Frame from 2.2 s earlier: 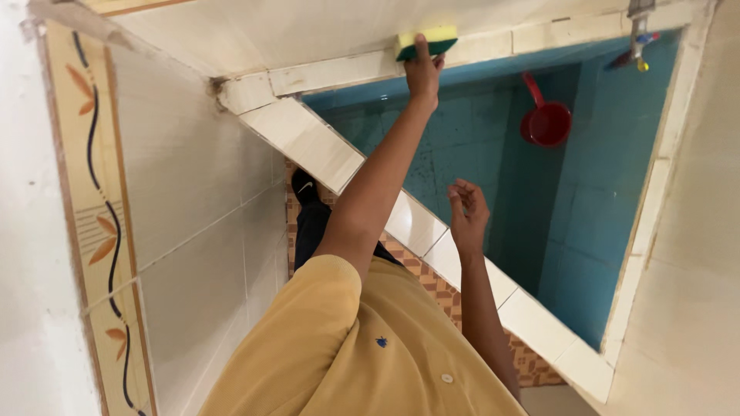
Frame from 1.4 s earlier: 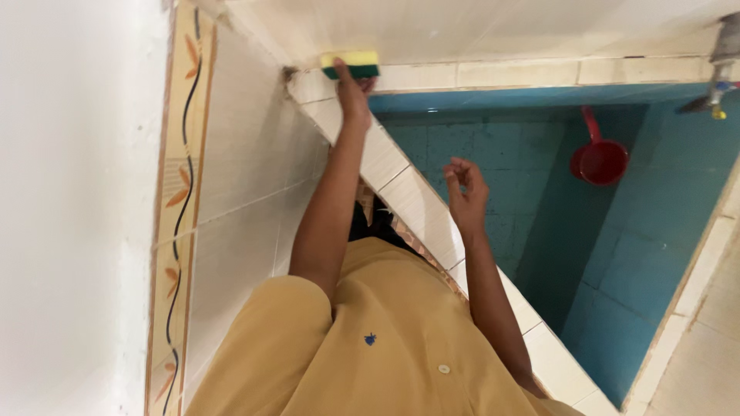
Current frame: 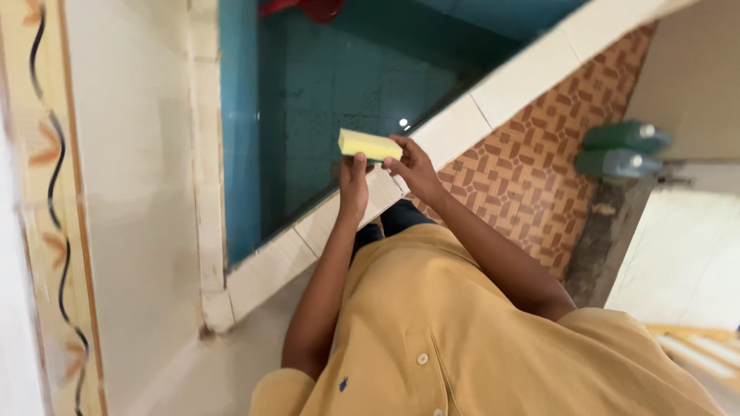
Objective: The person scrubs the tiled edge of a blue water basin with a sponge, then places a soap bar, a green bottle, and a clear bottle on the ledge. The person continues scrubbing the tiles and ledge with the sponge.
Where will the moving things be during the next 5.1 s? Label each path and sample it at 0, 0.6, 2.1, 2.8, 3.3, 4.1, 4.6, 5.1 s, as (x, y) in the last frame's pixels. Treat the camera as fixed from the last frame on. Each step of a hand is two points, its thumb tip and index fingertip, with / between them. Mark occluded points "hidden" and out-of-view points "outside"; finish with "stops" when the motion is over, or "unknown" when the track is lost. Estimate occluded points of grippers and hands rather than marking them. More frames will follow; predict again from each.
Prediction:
yellow and green sponge: (369, 147) (429, 153) (570, 56) outside stops
left hand: (359, 154)/(363, 144) (462, 141)/(456, 135) outside outside outside outside outside outside
right hand: (387, 159)/(390, 139) (491, 152)/(491, 136) (668, 21)/(668, 19) outside outside outside outside outside

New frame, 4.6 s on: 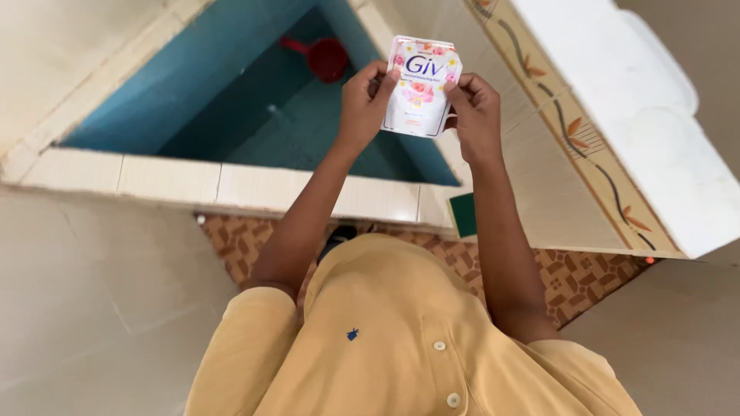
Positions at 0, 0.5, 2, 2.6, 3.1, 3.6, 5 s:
white and pink Giv soap pouch: (420, 87) (319, 225) (101, 219) outside outside (135, 130) (135, 130)
left hand: (397, 69)/(396, 79) (296, 217)/(302, 221) (99, 232)/(102, 232) (15, 187)/(13, 186) (19, 190)/(21, 189) (66, 218)/(68, 216) (352, 230)/(349, 229)
right hand: (448, 81)/(444, 88) (345, 207)/(344, 213) (125, 203)/(126, 205) (42, 164)/(48, 166) (32, 164)/(37, 165) (102, 189)/(102, 182) (400, 226)/(401, 223)

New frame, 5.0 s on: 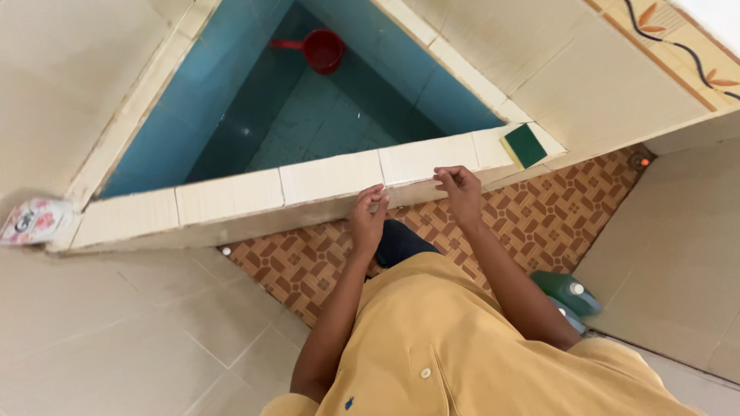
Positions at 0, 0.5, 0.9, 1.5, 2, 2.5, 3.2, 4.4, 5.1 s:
small white and green bottle: hidden hidden hidden hidden hidden hidden outside outside (452, 175)
left hand: (387, 197)/(383, 197) (474, 130)/(466, 127) (481, 89)/(463, 72) (472, 71)/(456, 56) (467, 61)/(456, 47) (462, 47)/(450, 32) outside outside (446, 181)/(440, 181)
right hand: (440, 172)/(438, 170) (510, 121)/(506, 124) (512, 81)/(519, 56) (503, 65)/(504, 42) (498, 51)/(496, 33) (490, 36)/(487, 20) outside outside (458, 173)/(442, 162)

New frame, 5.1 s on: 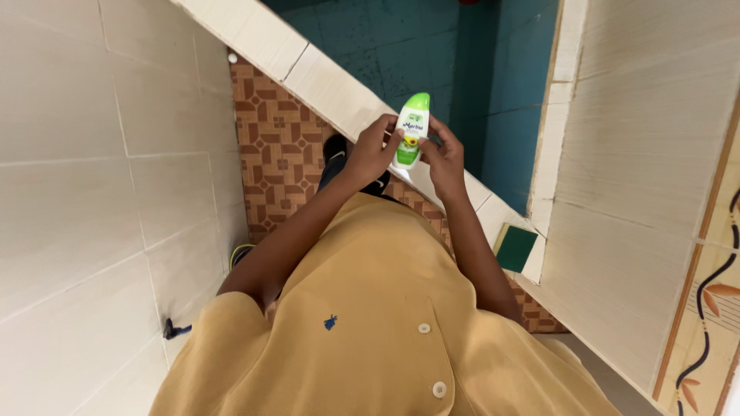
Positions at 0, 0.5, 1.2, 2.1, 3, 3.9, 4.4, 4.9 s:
small white and green bottle: (412, 131) (354, 120) (289, 46) outside outside stops
left hand: (403, 132)/(401, 128) (323, 104)/(324, 102) (226, 3)/outside outside (283, 26)/(288, 3) (477, 184)/(495, 180) (502, 138)/(518, 133) (582, 74)/(600, 61)
right hand: (421, 142)/(424, 117) (343, 112)/(344, 90) (250, 4)/outside outside (340, 47)/(359, 20) (480, 206)/(503, 201) (519, 155)/(547, 146) (589, 104)/(616, 102)

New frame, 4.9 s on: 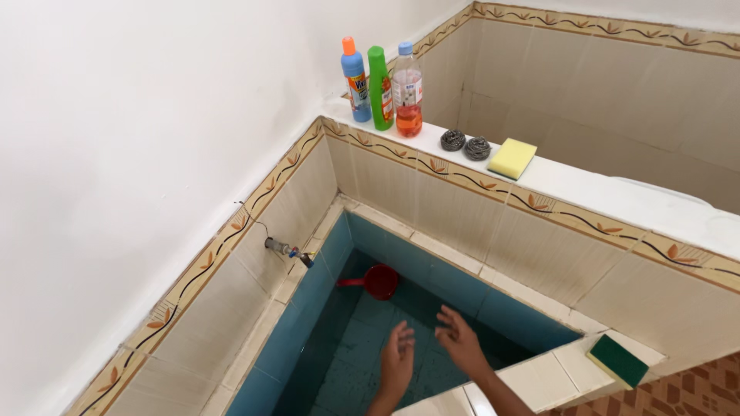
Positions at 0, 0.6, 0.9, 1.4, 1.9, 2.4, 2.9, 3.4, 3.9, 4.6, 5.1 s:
clear bottle with orange liquid: (407, 91) (407, 91) (407, 91) (338, 29) (338, 36) (352, 103) (425, 349) outside outside outside outside
left hand: (411, 339)/(406, 321) (363, 130)/(350, 118) (338, 89)/(317, 80) (348, 65)/(311, 63) (341, 66)/(314, 63) (351, 121)/(322, 119) (445, 362)/(409, 352) outside outside outside outside
right hand: (438, 332)/(444, 307) (389, 111)/(395, 90) (355, 64)/(364, 45) (327, 53)/(339, 26) (329, 57)/(331, 40) (336, 118)/(330, 96) (442, 349)/(415, 327) outside outside outside outside

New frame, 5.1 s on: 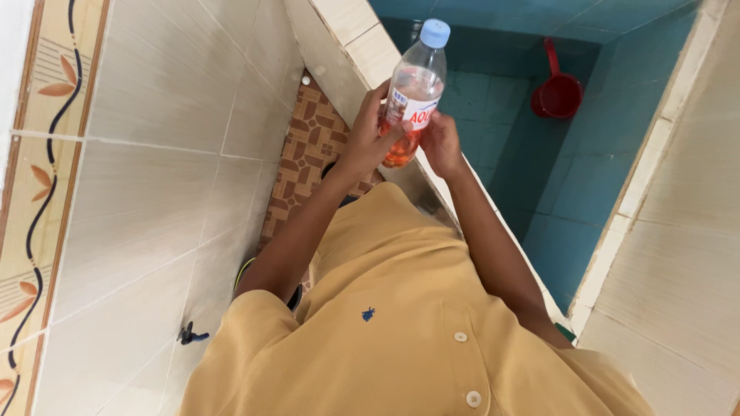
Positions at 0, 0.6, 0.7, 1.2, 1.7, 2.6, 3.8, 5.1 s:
yellow and green sponge: (564, 333) (564, 333) (564, 333) (564, 333) (564, 333) (564, 333) (564, 333) outside
clear bottle with orange liquid: (414, 98) (415, 92) (410, 62) outside outside outside stops
left hand: (409, 124)/(395, 83) (425, 117)/(405, 73) (421, 91)/(395, 44) outside outside (431, 186)/(439, 166) (498, 395)/(508, 387) (560, 400)/(565, 393)
right hand: (438, 110)/(409, 99) (444, 85)/(424, 77) (433, 71)/(425, 60) outside outside (455, 228)/(477, 206) (493, 407)/(504, 405) (566, 415)/(571, 405)

